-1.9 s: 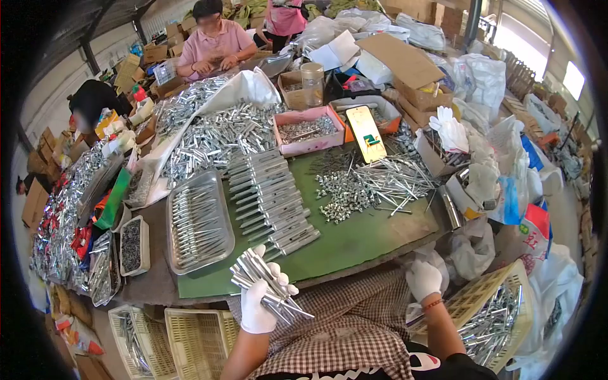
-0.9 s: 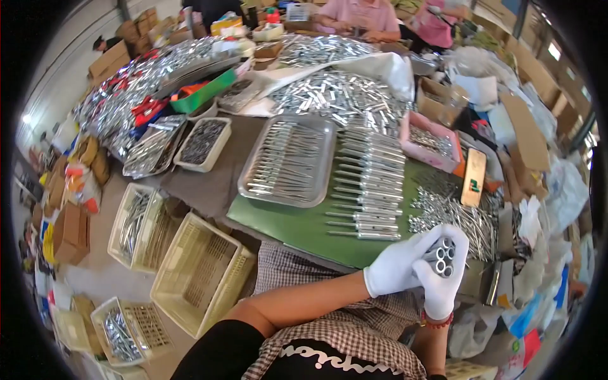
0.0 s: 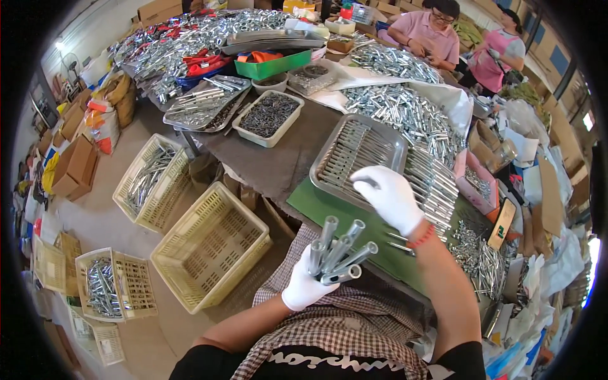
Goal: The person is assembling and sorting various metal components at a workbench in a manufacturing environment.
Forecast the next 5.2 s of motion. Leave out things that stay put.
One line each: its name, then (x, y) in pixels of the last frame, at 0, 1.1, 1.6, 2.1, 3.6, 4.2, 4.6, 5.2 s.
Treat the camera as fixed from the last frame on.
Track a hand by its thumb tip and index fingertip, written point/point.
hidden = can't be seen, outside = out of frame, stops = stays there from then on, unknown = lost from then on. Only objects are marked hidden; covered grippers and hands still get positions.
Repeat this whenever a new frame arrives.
bundle of silver metal tubes: (337, 255) (325, 244) (330, 261) (342, 277) (324, 264) (326, 275) (328, 276) (321, 269)
thin metal rod with thick end: hidden (371, 157) (389, 190) (358, 235) hidden hidden hidden hidden
thin metal rod with thick end: hidden hidden hidden hidden (400, 176) (373, 228) (359, 244) hidden
left hand: (344, 281)/(333, 242) (328, 266)/(310, 227) (328, 278)/(313, 236) (340, 295)/(331, 250) (328, 275)/(312, 243) (331, 292)/(314, 248) (332, 291)/(321, 248) (325, 280)/(307, 245)
right hand: (362, 185)/(361, 181) (387, 136)/(380, 131) (396, 187)/(416, 113) (354, 250)/(345, 207) (407, 170)/(403, 141) (362, 244)/(363, 219) (357, 253)/(354, 231) (360, 145)/(361, 141)

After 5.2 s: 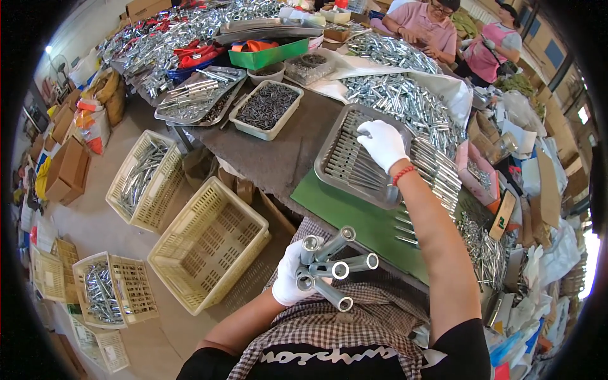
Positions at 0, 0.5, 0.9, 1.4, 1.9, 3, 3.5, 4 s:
bundle of silver metal tubes: (328, 266) (319, 256) (323, 253) (329, 255) (334, 263) (325, 263) (314, 255) (318, 250)
thin metal rod with thick end: hidden (371, 134) (419, 218) (409, 231) hidden hidden hidden hidden
silver metal tube with rod: hidden hidden hidden hidden hidden (424, 205) (445, 172) (444, 170)
left hand: (332, 278)/(313, 242) (334, 265)/(319, 239) (340, 259)/(329, 241) (343, 262)/(335, 244) (349, 269)/(340, 253) (339, 275)/(332, 249) (330, 269)/(321, 245) (335, 273)/(326, 243)
right hand: (362, 137)/(362, 133) (375, 135)/(373, 122) (409, 234)/(416, 201) (397, 246)/(403, 221) (403, 263)/(390, 231) (436, 187)/(435, 184) (465, 173)/(464, 170) (444, 175)/(445, 172)

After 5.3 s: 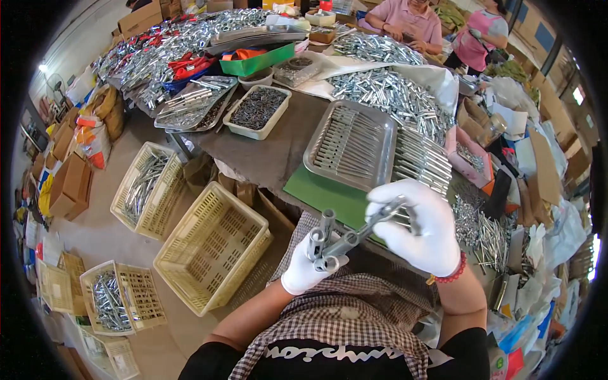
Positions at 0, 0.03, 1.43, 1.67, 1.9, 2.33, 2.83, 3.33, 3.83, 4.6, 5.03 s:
bundle of silver metal tubes: (329, 246) (328, 244) (323, 241) (323, 238) (326, 239) (335, 243) (338, 249) (336, 251) (331, 246) (331, 234) (334, 236)
thin metal rod with thick end: hidden hidden hidden (349, 126) (353, 121) (364, 192) (348, 220) hidden hidden hidden hidden
thin metal rod with thick end: hidden hidden hidden hidden hidden hidden hidden hidden hidden (391, 191) (366, 232)
left hand: (346, 261)/(337, 240) (346, 262)/(338, 239) (333, 264)/(327, 241) (331, 262)/(324, 242) (335, 259)/(328, 239) (345, 261)/(340, 239) (347, 266)/(344, 240) (347, 266)/(342, 243) (335, 263)/(328, 241) (343, 248)/(333, 230) (349, 251)/(339, 232)
right hand: (382, 226)/(377, 194) (374, 229)/(369, 199) (350, 126)/(351, 122) (348, 127)/(350, 123) (351, 121)/(352, 111) (363, 205)/(358, 172) (350, 228)/(343, 213) (348, 239)/(326, 213) (349, 123)/(352, 119) (385, 201)/(390, 137) (367, 239)/(359, 197)

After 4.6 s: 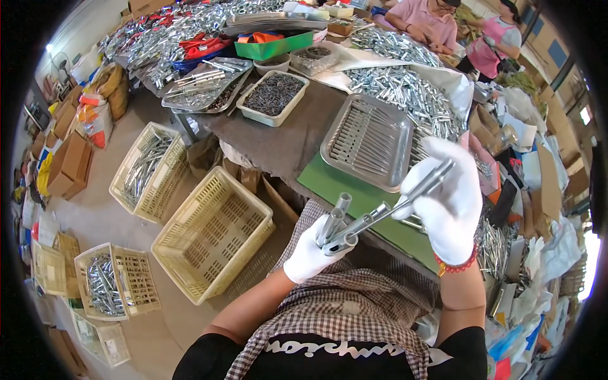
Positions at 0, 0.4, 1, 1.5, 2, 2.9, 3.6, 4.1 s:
bundle of silver metal tubes: (342, 229) (345, 232) (380, 236) (461, 235) (460, 245) (456, 263) (468, 175) (446, 146)
thin metal rod with thick end: (418, 192) (389, 231) hidden hidden hidden hidden hidden hidden
left hand: (354, 244)/(345, 226) (359, 248)/(351, 227) (385, 249)/(379, 226) (445, 249)/(452, 233) (451, 266)/(461, 244) (454, 268)/(460, 249) (461, 179)/(474, 168) (443, 155)/(445, 146)
right hand: (411, 202)/(420, 138) (386, 238)/(388, 196) (408, 260)/(414, 222) (451, 251)/(495, 219) (462, 252)/(489, 230) (447, 267)/(479, 235) (479, 246)/(501, 220) (462, 269)/(473, 261)

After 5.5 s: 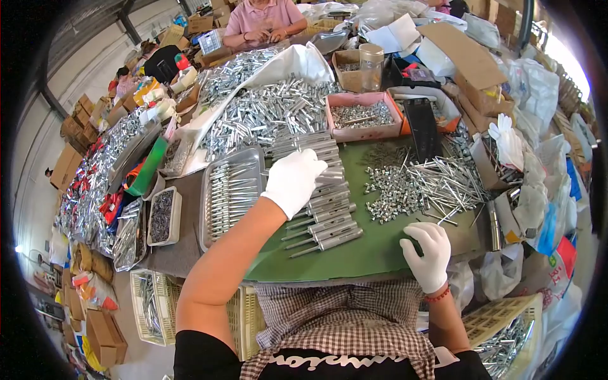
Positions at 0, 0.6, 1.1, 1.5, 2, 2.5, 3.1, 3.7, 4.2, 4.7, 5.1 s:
left hand: (312, 181)/(322, 167) (322, 185)/(329, 161) (334, 212)/(341, 186) (335, 249)/(340, 219) (326, 247)/(336, 224) (315, 244)/(324, 223) (314, 250)/(323, 231) (323, 254)/(333, 236) stops

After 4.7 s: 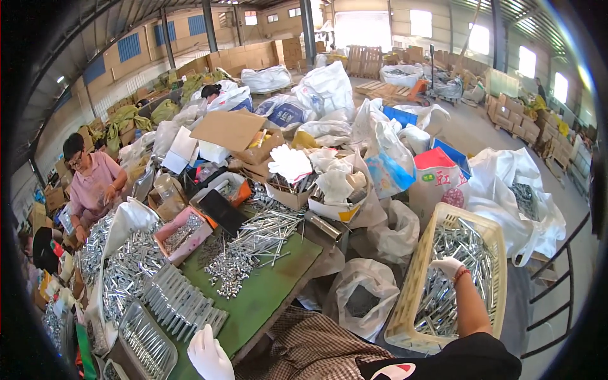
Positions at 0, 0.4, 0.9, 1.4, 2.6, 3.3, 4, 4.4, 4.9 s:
handful of silver metal tubes: hidden hidden (451, 251) (348, 290) (314, 336) (312, 336) (311, 340) (313, 341) (315, 343)
silver metal tube: hidden hidden hidden hidden hidden hidden hidden (448, 245) (313, 311)
left hand: (214, 342)/(206, 325) (215, 342)/(207, 326) (216, 344)/(206, 328) (319, 335)/(304, 306) (322, 335)/(320, 319) (310, 330)/(317, 320) (312, 337)/(312, 322) (316, 338)/(316, 325) (317, 334)/(319, 324)
right hand: (430, 267)/(434, 271) (430, 270)/(432, 272) (450, 241)/(450, 245) (351, 289)/(347, 286) (436, 269)/(434, 266) (429, 249)/(431, 246) (443, 248)/(441, 247) (446, 239)/(450, 238) (315, 319)/(314, 310)

